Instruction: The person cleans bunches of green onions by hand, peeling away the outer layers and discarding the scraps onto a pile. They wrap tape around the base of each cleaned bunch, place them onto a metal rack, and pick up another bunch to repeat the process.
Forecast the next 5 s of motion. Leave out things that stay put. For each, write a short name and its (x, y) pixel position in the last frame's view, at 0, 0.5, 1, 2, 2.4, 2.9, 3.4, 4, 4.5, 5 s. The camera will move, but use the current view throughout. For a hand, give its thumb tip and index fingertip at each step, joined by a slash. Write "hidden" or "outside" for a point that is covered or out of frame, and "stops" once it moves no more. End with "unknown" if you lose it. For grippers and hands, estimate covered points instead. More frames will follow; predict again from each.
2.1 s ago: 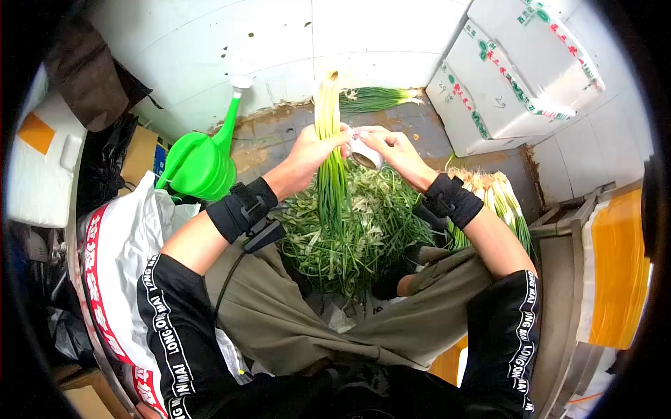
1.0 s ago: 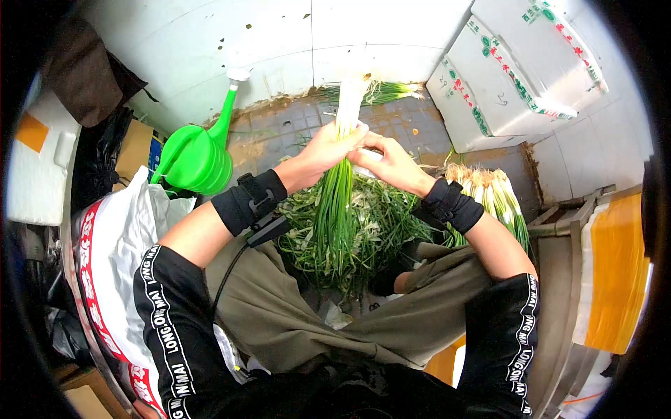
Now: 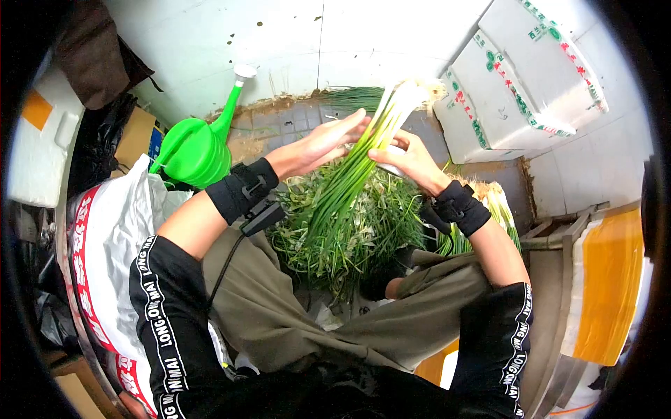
bunch of green onions: (367, 152) (368, 153) (365, 157) (363, 164) (367, 190) (366, 206) (371, 180) (350, 160) (358, 156) (358, 180)
roll of clear tape: (389, 164) (391, 158) (391, 152) (390, 158) (385, 175) (381, 171) (372, 153) (368, 171) (379, 162) (375, 151)
left hand: (361, 111)/(371, 120) (373, 171)/(376, 134) (376, 171)/(370, 141) (372, 172)/(367, 150) (367, 203)/(379, 182) (359, 215)/(376, 194) (370, 201)/(370, 188) (353, 175)/(346, 167) (342, 177)/(342, 153) (350, 191)/(363, 167)
right hand: (372, 152)/(366, 134) (370, 155)/(372, 130) (373, 150)/(392, 138) (384, 162)/(392, 143) (382, 181)/(368, 165) (413, 185)/(382, 166) (404, 171)/(386, 155) (357, 172)/(357, 169) (365, 173)/(374, 156) (373, 143)/(363, 153)

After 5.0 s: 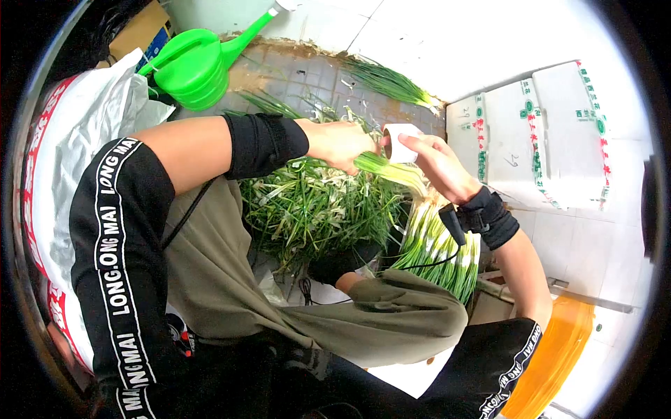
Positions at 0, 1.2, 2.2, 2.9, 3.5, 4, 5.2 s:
bunch of green onions: (363, 161) (366, 155) (374, 128) (364, 163) (376, 139) (369, 164) (366, 159)
roll of clear tape: (402, 142) (402, 141) (383, 171) (418, 123) (381, 173) (408, 138) (406, 151)
left hand: (351, 170)/(373, 150) (356, 148)/(366, 138) (366, 137)/(363, 125) (354, 165)/(369, 154) (371, 148)/(373, 137) (363, 164)/(364, 159) (358, 158)/(361, 149)
right hand: (405, 134)/(386, 139) (395, 144)/(389, 123) (364, 178)/(371, 166) (427, 133)/(405, 108) (364, 181)/(370, 172) (412, 144)/(399, 122) (410, 156)/(399, 128)

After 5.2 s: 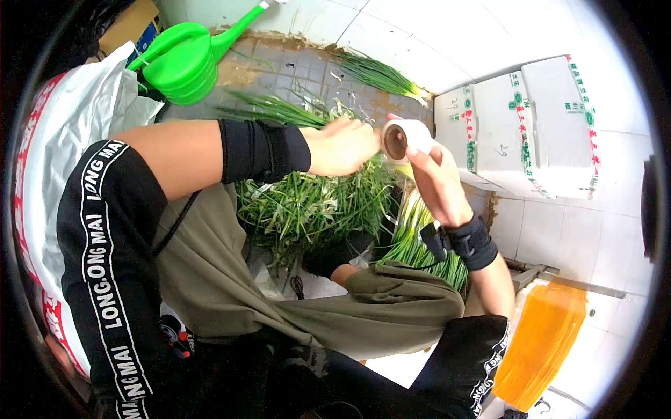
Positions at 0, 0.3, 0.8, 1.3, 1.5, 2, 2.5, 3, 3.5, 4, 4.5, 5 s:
bunch of green onions: (362, 150) (366, 166) (373, 129) (375, 138) (373, 134) (363, 129) (338, 105) (378, 124) (384, 137) (383, 146) (403, 158) (398, 167)
roll of clear tape: (405, 140) (420, 141) (389, 156) (400, 151) (402, 149) (401, 132) (387, 152) (413, 199) (410, 191) (412, 189) hidden hidden
left hand: (354, 149)/(357, 140) (357, 164)/(368, 154) (373, 144)/(374, 129) (396, 129)/(395, 122) (395, 131)/(395, 125) (419, 110)/(407, 92) (383, 92)/(365, 97) (385, 141)/(390, 127) (383, 154)/(388, 138) (390, 161)/(397, 139) (408, 174)/(424, 127) (402, 178)/(422, 140)
right hand: (409, 145)/(396, 119) (433, 111)/(398, 111) (386, 174)/(381, 153) (402, 141)/(399, 134) (389, 145)/(392, 132) (383, 130)/(402, 117) (377, 155)/(391, 143) (411, 205)/(418, 197) (407, 193)/(424, 184) (408, 188)/(423, 179) (433, 125)/(437, 130) (441, 131)/(433, 126)

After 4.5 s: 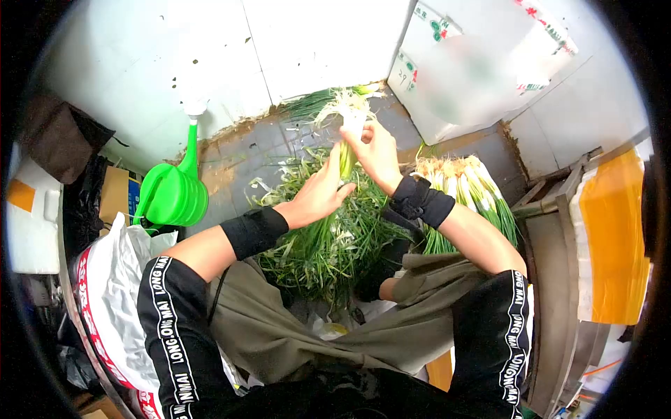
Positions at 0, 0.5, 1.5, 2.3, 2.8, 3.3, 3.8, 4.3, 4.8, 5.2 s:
bunch of green onions: (342, 173) (340, 184) (544, 125) (494, 201) (500, 205) (505, 199) (497, 205) (496, 205) (485, 182) (511, 182)
left hand: (355, 182)/(340, 136) (350, 190)/(347, 147) (326, 168)/(325, 144) (323, 189)/(330, 177) (326, 182)/(327, 178) (335, 173)/(335, 171) (334, 179)/(335, 176) (337, 183)/(337, 180) (336, 184)/(338, 181) (340, 185)/(342, 182)
right hand: (345, 128)/(359, 125) (346, 130)/(347, 127) (527, 76)/(528, 75) (486, 189)/(500, 175) (490, 198)/(500, 184) (501, 189)/(498, 184) (488, 196)/(499, 183) (489, 200)/(497, 191) (479, 177)/(483, 163) (507, 181)/(502, 168)

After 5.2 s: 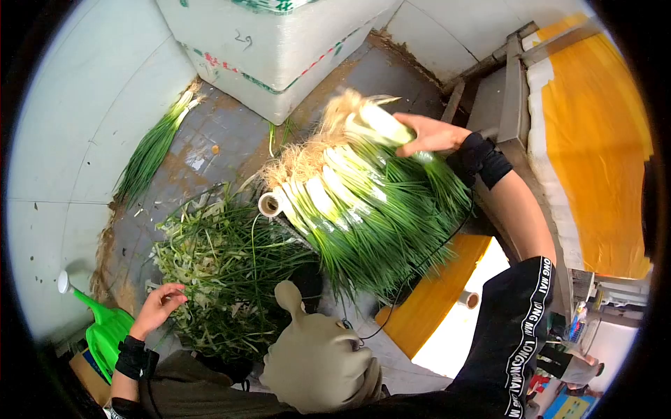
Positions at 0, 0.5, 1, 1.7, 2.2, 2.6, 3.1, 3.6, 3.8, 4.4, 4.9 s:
bunch of green onions: (409, 142) (418, 203) (390, 168) (387, 157) stops
bunch of green onions: (153, 146) (153, 146) (153, 146) (153, 146) (153, 146) (153, 146) (153, 146) (153, 156) (157, 154) (161, 160) (165, 180)
left hand: (181, 298)/(184, 287) (185, 301)/(188, 290) (186, 303)/(190, 293) (184, 311)/(186, 298) (152, 335)/(142, 314) (151, 363)/(137, 337) (137, 336)/(127, 311) (134, 322)/(130, 301) (132, 320)/(128, 299) (138, 318)/(136, 299) (147, 335)/(143, 314)
right hand: (399, 151)/(385, 125) (414, 217)/(411, 176) (376, 169)/(389, 135) (371, 150)/(383, 124) (191, 229)/(180, 203) (157, 154)/(167, 141) (160, 135)/(169, 130) (150, 132)/(162, 119) (155, 127)/(166, 120) (174, 136)/(166, 131) (185, 181)/(177, 162)

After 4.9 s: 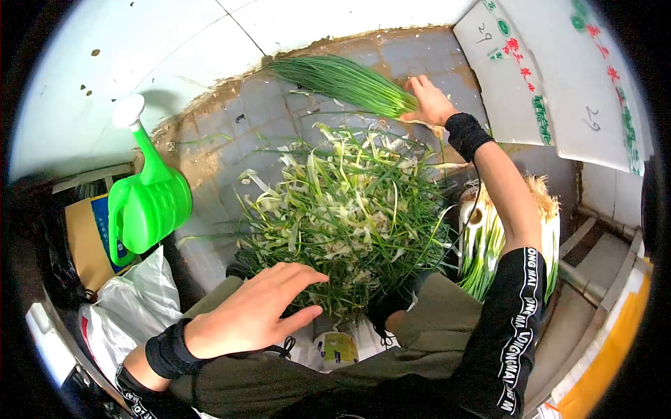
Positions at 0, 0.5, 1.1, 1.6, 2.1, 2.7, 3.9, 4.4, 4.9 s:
bunch of green onions: (367, 90) (368, 84) (379, 103) (279, 389) (280, 330) (278, 299) (278, 318) (282, 335) (286, 349)
left hand: (317, 311)/(325, 275) (322, 330)/(330, 296) (319, 344)/(322, 313) (296, 418)/(277, 385) (261, 378)/(274, 337) (274, 345)/(288, 303) (284, 378)/(294, 323) (279, 380)/(278, 318) (303, 401)/(275, 358)
right hand: (405, 117)/(408, 90) (434, 102)/(437, 87) (442, 105)/(446, 69) outside (327, 393)/(339, 386) (324, 386)/(317, 366) (371, 356)/(381, 324) (300, 402)/(290, 380) (292, 402)/(278, 374)

